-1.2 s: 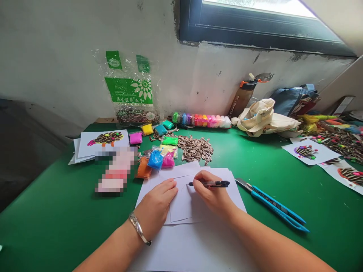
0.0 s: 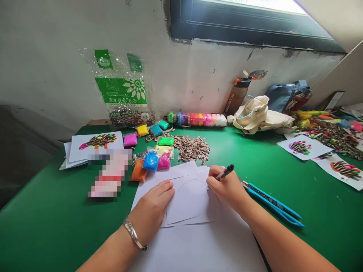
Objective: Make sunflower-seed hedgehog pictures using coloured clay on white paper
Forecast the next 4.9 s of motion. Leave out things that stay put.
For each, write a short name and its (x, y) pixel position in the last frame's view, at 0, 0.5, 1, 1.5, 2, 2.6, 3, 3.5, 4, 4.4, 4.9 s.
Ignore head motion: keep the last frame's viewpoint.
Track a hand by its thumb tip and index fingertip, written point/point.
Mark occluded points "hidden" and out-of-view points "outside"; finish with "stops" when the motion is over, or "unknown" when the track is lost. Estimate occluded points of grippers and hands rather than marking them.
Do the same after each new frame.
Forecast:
black pen: (221, 175) (209, 190) (206, 191) (211, 187) (219, 175) (222, 170) (227, 169) (237, 186) (234, 187) stops
right hand: (213, 180)/(215, 184) (196, 191)/(194, 195) (192, 194)/(191, 198) (201, 194)/(201, 198) (213, 185)/(214, 187) (214, 177)/(215, 181) (214, 172)/(214, 176) (218, 184)/(217, 189) stops

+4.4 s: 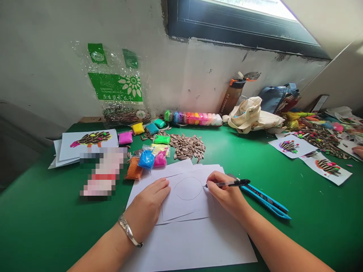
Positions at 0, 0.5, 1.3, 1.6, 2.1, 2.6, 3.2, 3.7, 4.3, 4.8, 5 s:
black pen: (227, 184) (228, 184) (201, 201) (199, 201) (198, 203) (195, 204) (195, 205) (199, 203) (198, 205) (198, 206) (201, 204)
right hand: (211, 184)/(211, 188) (211, 182)/(211, 187) (183, 197)/(180, 193) (182, 197)/(178, 195) (181, 198)/(178, 197) (179, 202)/(175, 201) (178, 202)/(174, 203) (181, 201)/(178, 201) (179, 203)/(176, 202) (180, 203)/(177, 205) (183, 201)/(180, 201)

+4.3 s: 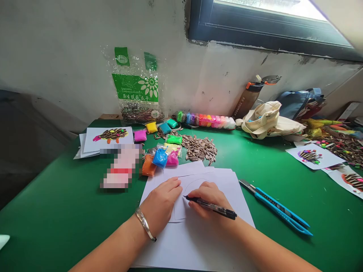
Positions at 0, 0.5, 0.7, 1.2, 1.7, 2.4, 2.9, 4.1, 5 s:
black pen: (210, 206) (210, 207) (214, 206) (215, 204) (236, 195) (230, 209) (232, 207) (238, 200) (242, 200)
right hand: (192, 202)/(189, 201) (193, 203)/(189, 204) (196, 201)/(192, 201) (197, 200)/(194, 199) (217, 192)/(214, 194) (211, 205)/(206, 205) (214, 204)/(210, 207) (221, 197)/(218, 201) (223, 198)/(220, 202)

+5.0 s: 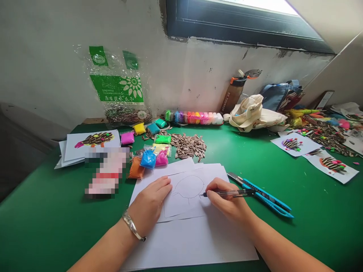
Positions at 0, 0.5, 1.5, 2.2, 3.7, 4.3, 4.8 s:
black pen: (229, 193) (219, 202) (218, 204) (221, 182) (216, 187) stops
left hand: (163, 192)/(174, 187) (162, 192)/(174, 186) (162, 192)/(174, 186) (160, 190)/(171, 183) (149, 160)/(173, 146) (156, 172)/(184, 159) (150, 162)/(176, 157)
right hand: (210, 194)/(208, 198) (200, 200)/(197, 203) (199, 202)/(197, 206) (220, 174)/(210, 167) (141, 228)/(138, 173) outside/(127, 196) (171, 197)/(154, 193)

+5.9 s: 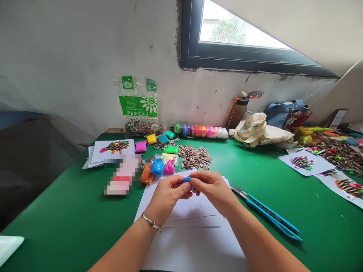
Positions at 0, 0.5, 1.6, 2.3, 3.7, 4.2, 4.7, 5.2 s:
lump of blue clay: (188, 181) (190, 183) (188, 185) (186, 186) (190, 187) (190, 189) (189, 188) (188, 181)
left hand: (195, 183)/(195, 184) (192, 181)/(193, 188) (191, 181)/(191, 188) (186, 176)/(187, 180) (192, 182)/(191, 185) (191, 181)/(190, 192) (189, 177)/(190, 194) (193, 183)/(190, 188)
right hand: (190, 180)/(185, 182) (191, 181)/(190, 186) (189, 181)/(192, 190) (186, 185)/(188, 194) (190, 188)/(192, 197) (190, 186)/(194, 194) (189, 184)/(190, 188) (190, 180)/(190, 183)

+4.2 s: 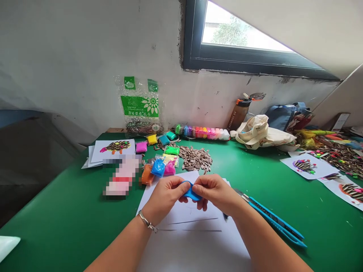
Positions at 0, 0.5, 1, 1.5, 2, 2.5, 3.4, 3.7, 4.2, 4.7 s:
lump of blue clay: (192, 191) (190, 190) (189, 182) (192, 181) stops
left hand: (193, 182)/(191, 194) (191, 178)/(191, 196) (194, 184)/(191, 190) (192, 180)/(190, 190) (195, 183)/(191, 193) (192, 179)/(193, 193) (192, 179)/(192, 187) (194, 183)/(195, 185) (195, 185)/(193, 190) (196, 187)/(193, 194)
right hand: (192, 187)/(195, 196) (190, 185)/(191, 190) (192, 181)/(191, 184) (191, 185)/(194, 191) (193, 184)/(195, 190) (197, 176)/(197, 188) (196, 179)/(195, 186) (197, 179)/(197, 183) (195, 185)/(195, 187) (197, 186)/(195, 190)

